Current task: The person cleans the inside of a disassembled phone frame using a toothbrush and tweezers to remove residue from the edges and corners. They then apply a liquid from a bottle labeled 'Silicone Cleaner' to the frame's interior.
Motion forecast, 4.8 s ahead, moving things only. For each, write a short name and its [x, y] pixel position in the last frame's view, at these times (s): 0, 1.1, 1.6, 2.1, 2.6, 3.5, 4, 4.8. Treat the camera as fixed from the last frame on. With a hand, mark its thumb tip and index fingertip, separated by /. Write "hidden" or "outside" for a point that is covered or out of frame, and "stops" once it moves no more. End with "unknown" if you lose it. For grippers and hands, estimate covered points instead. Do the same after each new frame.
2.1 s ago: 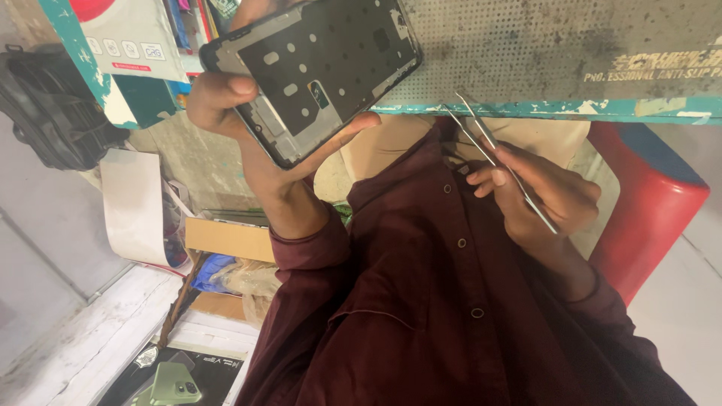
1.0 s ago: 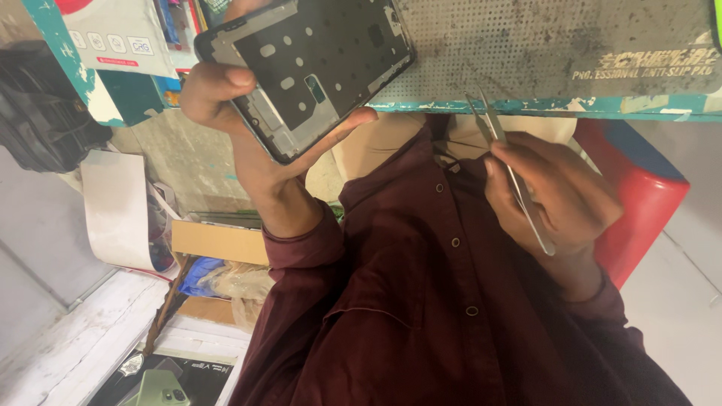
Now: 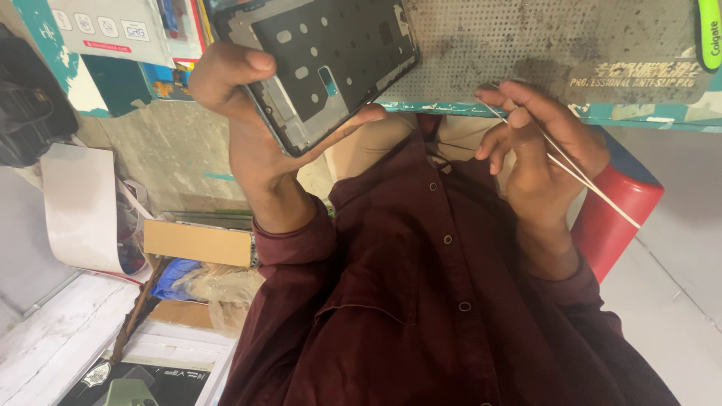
black phone frame: [317, 59] [315, 56] [317, 54] [339, 59] [337, 52] [328, 54] [346, 42] [342, 44]
metal tweezers: [564, 161] [499, 175] [533, 187] [597, 111] outside outside outside outside
left hand: [380, 115]/[266, 63] [385, 113]/[257, 59] [383, 116]/[266, 64] [373, 135]/outside [383, 122]/outside [375, 125]/outside [391, 117]/[333, 19] [391, 116]/outside
right hand: [519, 116]/[507, 95] [485, 118]/[489, 106] [492, 131]/[502, 101] [491, 86]/[506, 47] outside outside outside [453, 0]/outside

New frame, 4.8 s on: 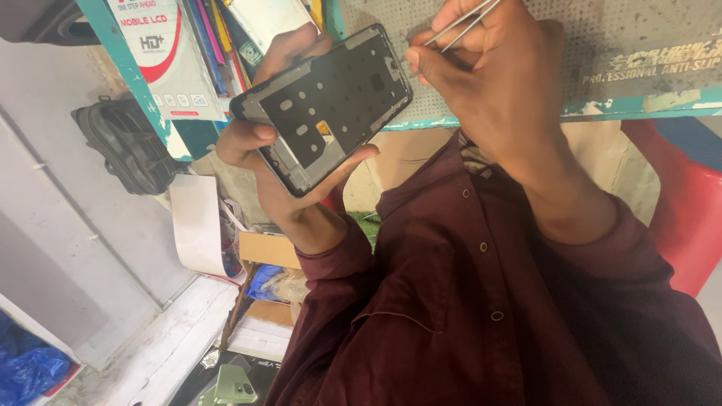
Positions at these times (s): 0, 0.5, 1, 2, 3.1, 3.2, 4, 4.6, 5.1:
black phone frame: [324, 107] [323, 108] [341, 98] [353, 92] [344, 94] [345, 94] [347, 94] [340, 94] [346, 95]
metal tweezers: [463, 23] [467, 26] [451, 22] [459, 11] outside outside outside outside [465, 3]
left hand: [376, 156]/[305, 67] [377, 157]/[307, 62] [407, 150]/[315, 104] [410, 153]/[330, 95] [402, 147]/[310, 100] [401, 148]/[311, 100] [399, 143]/[312, 100] [394, 143]/[320, 85] [398, 144]/[324, 81]
right hand: [420, 50]/[440, 23] [421, 51]/[448, 20] [420, 45]/[441, 21] [419, 37]/[445, 10] [426, 19]/[435, 18] [436, 15]/[450, 7] [428, 11]/[442, 19] [428, 10]/[442, 22] [438, 13]/[443, 20]

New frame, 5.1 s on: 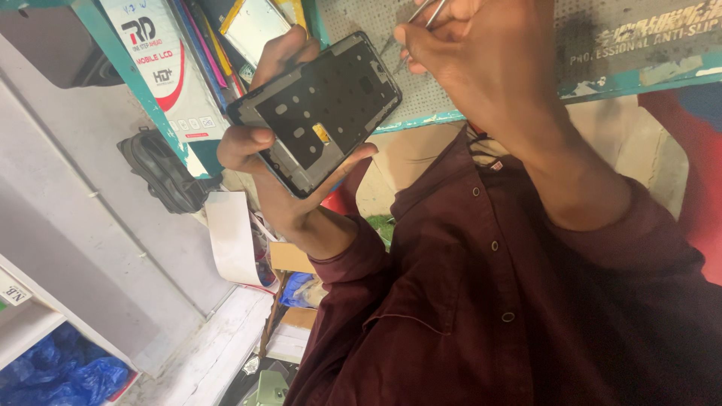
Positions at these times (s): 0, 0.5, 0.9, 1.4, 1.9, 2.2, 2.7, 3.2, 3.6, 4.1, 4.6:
black phone frame: [317, 112] [314, 115] [308, 117] [325, 110] [320, 113] [316, 114] [316, 118] [243, 144] [267, 143] [287, 148] [274, 164]
metal tweezers: [430, 11] [431, 12] [430, 18] [424, 18] [419, 21] [420, 23] [441, 17] [400, 25] stops
green and black toothbrush: hidden hidden hidden hidden hidden hidden hidden hidden [521, 98] [412, 192] [413, 180]
left hand: [375, 152]/[292, 102] [372, 157]/[297, 78] [357, 160]/[252, 140] [389, 154]/[290, 122] [388, 155]/[288, 123] [384, 156]/[281, 122] [379, 156]/[273, 127] [205, 183]/[198, 89] [207, 131]/[246, 134] [235, 143]/[299, 136] [224, 174]/[296, 128]
right hand: [401, 25]/[409, 31] [401, 31]/[409, 33] [399, 39]/[415, 20] [402, 33]/[425, 47] [398, 45]/[422, 39] [392, 46]/[417, 43] [407, 44]/[432, 10] outside [534, 121]/[494, 76] [383, 193]/[372, 201] [391, 178]/[371, 189]

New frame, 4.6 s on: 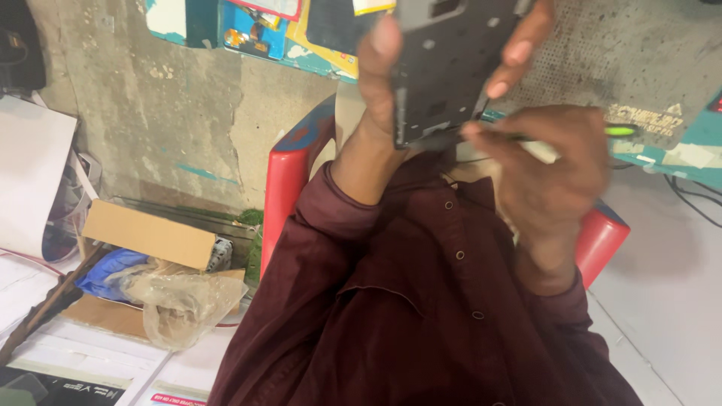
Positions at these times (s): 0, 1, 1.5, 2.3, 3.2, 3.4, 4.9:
black phone frame: [451, 45] [438, 45] [412, 45] [435, 52] [436, 36] [439, 25] [406, 39]
green and black toothbrush: [530, 135] [545, 129] [563, 120] [537, 135] [511, 152] [500, 155] [543, 138]
left hand: [369, 21]/[508, 22] [358, 33]/[496, 21] [314, 15]/[458, 48] [343, 12]/[474, 45] [348, 2]/[498, 14] outside/[492, 20] outside
right hand: [487, 132]/[474, 132] [477, 124]/[487, 132] [507, 108]/[510, 115] [498, 133]/[493, 138] [462, 152]/[460, 154] [466, 140]/[464, 142] [493, 144]/[471, 149]

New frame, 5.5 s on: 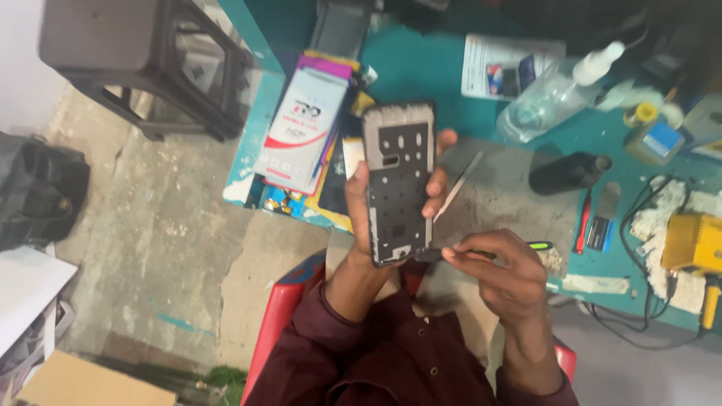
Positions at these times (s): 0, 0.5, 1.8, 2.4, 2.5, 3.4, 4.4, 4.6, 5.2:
black phone frame: [399, 183] [464, 213] [433, 204] [416, 210] [418, 212] [419, 212] [412, 211] stops
green and black toothbrush: [483, 251] hidden [482, 294] [462, 301] [464, 300] [456, 291] [461, 273] [461, 271] [439, 284]
left hand: [357, 158]/[420, 128] [401, 202]/[511, 166] [378, 180]/[466, 196] [354, 180]/[453, 196] [364, 196]/[476, 202] [364, 213]/[456, 199] [352, 201]/[442, 197] [351, 198]/[439, 197] [342, 189]/[425, 193]
right hand: [462, 251]/[449, 249] [500, 259]/[503, 250] [482, 296]/[493, 293] [464, 300]/[478, 294] [463, 302]/[482, 304] [458, 289]/[464, 287] [464, 274]/[462, 282] [463, 276]/[461, 283] [437, 288]/[441, 296]

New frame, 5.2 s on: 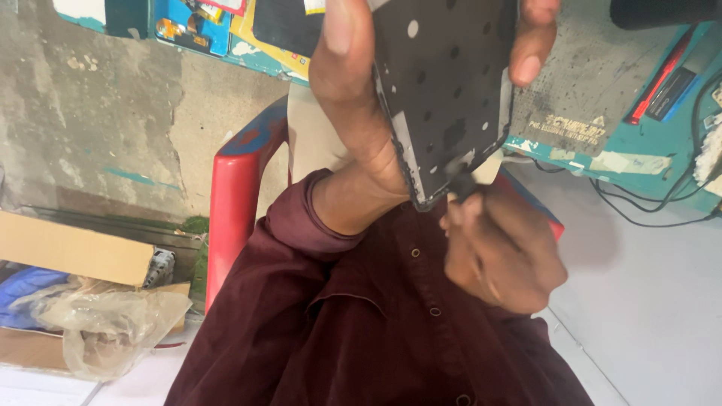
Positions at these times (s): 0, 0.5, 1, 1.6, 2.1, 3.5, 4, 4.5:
black phone frame: [446, 68] [444, 69] [438, 62] [425, 62] [398, 55] [439, 55] [446, 49] [487, 43]
green and black toothbrush: [464, 189] [488, 164] [455, 191] [431, 190] [437, 186] [567, 158] [526, 224] [498, 209]
left hand: [303, 10]/[492, 29] [305, 26]/[497, 26] [337, 86]/[520, 39] [314, 51]/[512, 22] [286, 134]/[459, 27] [262, 41]/[509, 57] [279, 56]/outside [344, 143]/outside
right hand: [459, 195]/[465, 209] [483, 183]/[486, 186] [467, 193]/[464, 209] [446, 195]/[449, 204] [465, 181]/[468, 189] [602, 118]/[600, 90] [528, 225]/[553, 206] [492, 220]/[497, 220]

